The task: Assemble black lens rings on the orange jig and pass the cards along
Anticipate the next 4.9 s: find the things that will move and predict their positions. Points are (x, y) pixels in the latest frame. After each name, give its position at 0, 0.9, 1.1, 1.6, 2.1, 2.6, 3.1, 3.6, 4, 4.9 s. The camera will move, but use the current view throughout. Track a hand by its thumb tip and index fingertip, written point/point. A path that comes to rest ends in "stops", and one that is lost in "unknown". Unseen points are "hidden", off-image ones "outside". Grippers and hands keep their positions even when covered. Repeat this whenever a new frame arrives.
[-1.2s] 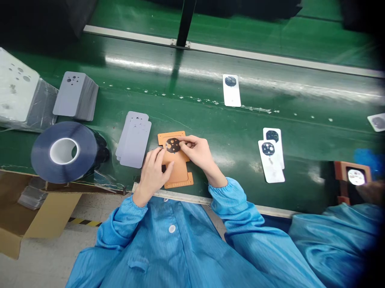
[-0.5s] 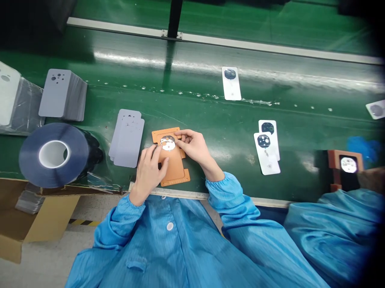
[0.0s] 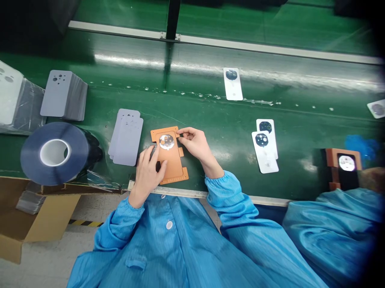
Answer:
black lens ring: (167, 142) (155, 164) hidden hidden hidden hidden hidden hidden (138, 152) (148, 63)
grey and white phone back card: (129, 142) (145, 145) (167, 147) (170, 157) (169, 156) (166, 155) (167, 156) (166, 160) (144, 169) (162, 79)
left hand: (165, 161)/(161, 145) (147, 170)/(150, 180) (163, 177)/(161, 177) (171, 184)/(175, 166) (168, 181)/(174, 167) (169, 181)/(172, 170) (169, 181)/(173, 169) (172, 182)/(173, 166) (149, 166)/(152, 165) (90, 189)/(90, 183)
right hand: (179, 139)/(177, 135) (171, 138)/(169, 131) (173, 140)/(173, 120) (175, 147)/(167, 131) (171, 146)/(166, 131) (158, 166)/(159, 144) (156, 158)/(159, 138) (171, 164)/(171, 148) (163, 179)/(157, 162) (181, 92)/(180, 88)

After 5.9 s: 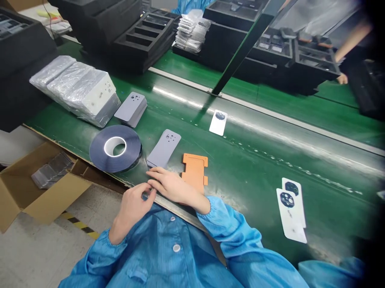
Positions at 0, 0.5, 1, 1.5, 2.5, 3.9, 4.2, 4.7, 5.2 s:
black lens ring: hidden hidden (142, 173) (133, 169) (198, 169) (196, 171) stops
left hand: (151, 187)/(150, 192) (119, 166)/(119, 167) (141, 172)/(142, 171) (124, 169)/(123, 171) (194, 189)/(190, 168) (187, 172)/(184, 172) stops
right hand: (150, 181)/(144, 175) (158, 182)/(146, 173) (154, 187)/(141, 176) (155, 186)/(147, 181) (204, 166)/(200, 165) (203, 169)/(199, 165) (202, 168)/(200, 166) stops

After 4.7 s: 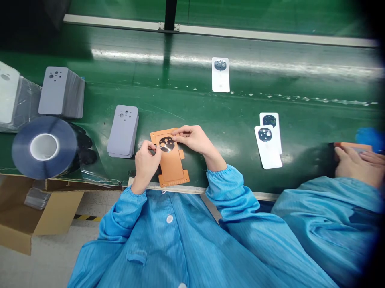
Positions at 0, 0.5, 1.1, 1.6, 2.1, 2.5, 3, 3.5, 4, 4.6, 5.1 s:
grey and white phone back card: (123, 130) (123, 130) (123, 130) (126, 135) (123, 131) (131, 137) (167, 151) (170, 158) (169, 158) (167, 157) (166, 159)
left hand: (158, 148)/(154, 151) (158, 148)/(154, 151) (152, 152)/(149, 154) (135, 160)/(134, 150) (128, 157)/(130, 152) (130, 161)/(136, 156) (174, 183)/(174, 168) (172, 184)/(172, 170) (172, 184)/(171, 171) (172, 183)/(171, 171) (165, 180)/(166, 170)
right hand: (171, 138)/(172, 136) (172, 141)/(173, 135) (174, 140)/(173, 136) (175, 136)/(174, 134) (175, 136)/(173, 134) (174, 132)/(171, 129) (174, 142)/(169, 123) (179, 147)/(170, 133) (174, 148)/(169, 136) (162, 157)/(160, 146) (175, 157)/(172, 147)

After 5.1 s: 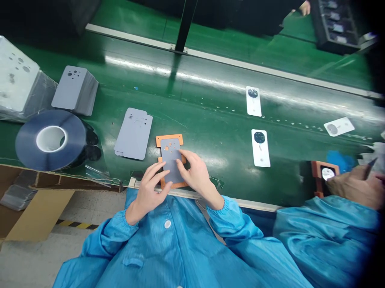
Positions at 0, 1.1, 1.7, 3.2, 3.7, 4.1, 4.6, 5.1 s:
black lens ring: hidden (154, 105) (175, 76) (190, 78) stops
grey and white phone back card: (173, 161) (160, 117) (175, 85) (225, 92) stops
black lens ring: hidden hidden hidden (113, 170) (84, 170) (139, 168) (172, 146) (171, 147)
left hand: (168, 181)/(170, 172) (130, 163)/(134, 161) (99, 173)/(97, 172) (107, 170)/(111, 168) (77, 179)/(81, 179) (127, 169)/(130, 175) (156, 162)/(158, 160) (169, 164)/(166, 151)
right hand: (178, 160)/(176, 151) (178, 127)/(179, 121) (184, 98)/(185, 96) (121, 174)/(107, 173) (120, 177)/(114, 180) (144, 159)/(139, 157) (177, 145)/(174, 141) (178, 147)/(173, 142)

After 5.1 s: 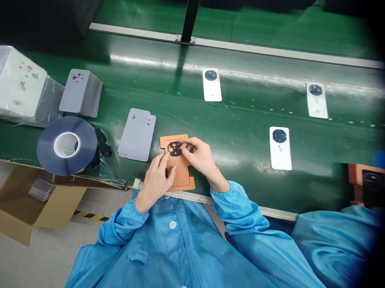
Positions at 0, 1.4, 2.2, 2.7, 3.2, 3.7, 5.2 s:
grey and white phone back card: (138, 137) (138, 137) (138, 137) (138, 137) (143, 139) (177, 151) (175, 162)
left hand: (173, 167)/(170, 153) (171, 165)/(170, 152) (169, 170)/(169, 154) (146, 167)/(150, 167) (147, 161)/(150, 166) (168, 182)/(164, 190) (176, 189)/(179, 177)
right hand: (183, 148)/(178, 143) (181, 145)/(182, 143) (179, 141)/(175, 141) (176, 138)/(171, 139) (170, 141)/(167, 142) (181, 143)/(181, 128) (171, 169)/(167, 154)

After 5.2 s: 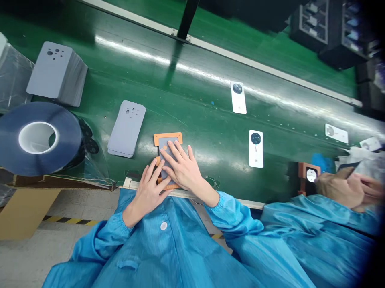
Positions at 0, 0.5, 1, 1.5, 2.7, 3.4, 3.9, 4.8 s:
black lens ring: (237, 88) (237, 88) (237, 88) (237, 88) (176, 74) (179, 69) stops
grey and white phone back card: (238, 98) (238, 98) (238, 98) (238, 98) (175, 88) (179, 78) stops
grey and white phone back card: (169, 159) (169, 160) (170, 160) (171, 160) (175, 88) (179, 78) stops
left hand: (169, 186)/(173, 175) (170, 187)/(172, 175) (171, 186)/(172, 174) (163, 175)/(162, 166) (96, 176)/(93, 168) (96, 177)/(99, 173) (116, 187)/(120, 191) (105, 171)/(104, 165)
right hand: (165, 167)/(161, 151) (157, 166)/(160, 146) (172, 174)/(172, 157) (175, 166)/(174, 152) (181, 104)/(181, 96) (156, 113)/(153, 108) (108, 177)/(105, 172) (120, 165)/(109, 167)

